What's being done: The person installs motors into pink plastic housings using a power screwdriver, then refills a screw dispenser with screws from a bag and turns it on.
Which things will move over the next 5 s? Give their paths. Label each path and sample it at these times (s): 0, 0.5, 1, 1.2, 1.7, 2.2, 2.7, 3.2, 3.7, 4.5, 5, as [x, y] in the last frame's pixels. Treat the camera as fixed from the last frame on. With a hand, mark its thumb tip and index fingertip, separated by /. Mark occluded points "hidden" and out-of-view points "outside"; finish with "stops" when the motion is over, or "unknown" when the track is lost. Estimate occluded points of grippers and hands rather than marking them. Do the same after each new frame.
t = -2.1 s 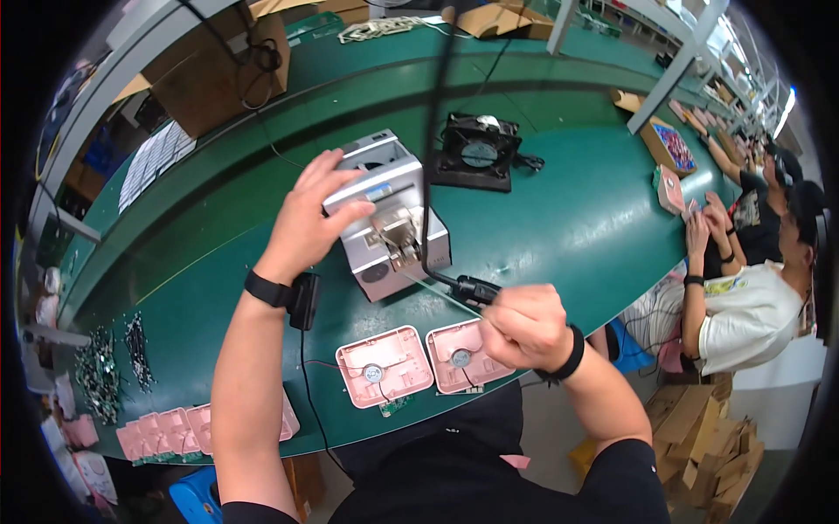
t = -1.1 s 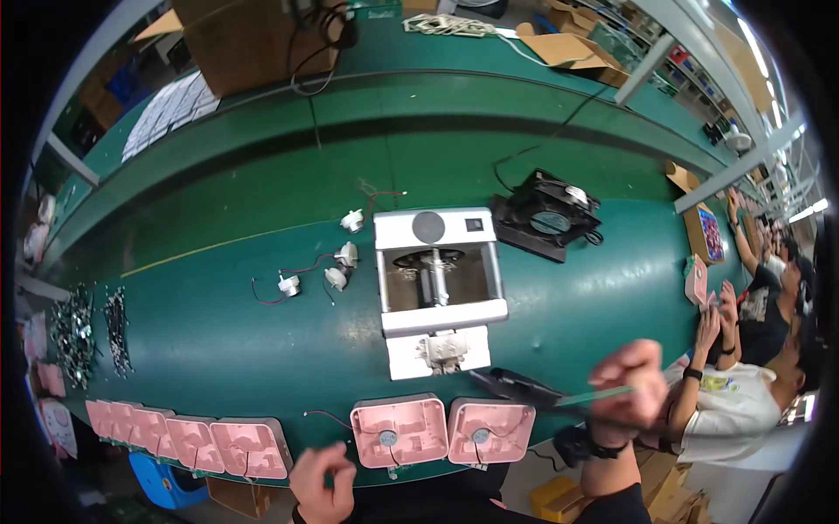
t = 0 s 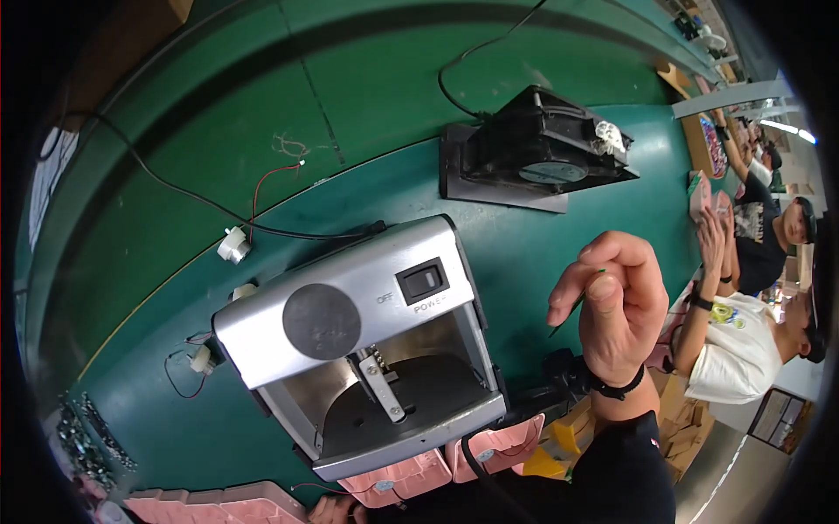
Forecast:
thin green stick: [573, 308] [559, 348] [537, 400] [526, 423] [490, 383] [445, 333] [551, 401] [532, 339] [522, 311] stops
right hand: [585, 274]/[577, 267] [546, 311]/[518, 282] [745, 389]/[687, 354] [627, 446]/[627, 395] [451, 406]/[456, 375] [457, 383]/[491, 338] [480, 399]/[520, 370] [473, 378]/[547, 341] [527, 250]/[530, 274] [524, 243]/[529, 269] [522, 243]/[526, 269]

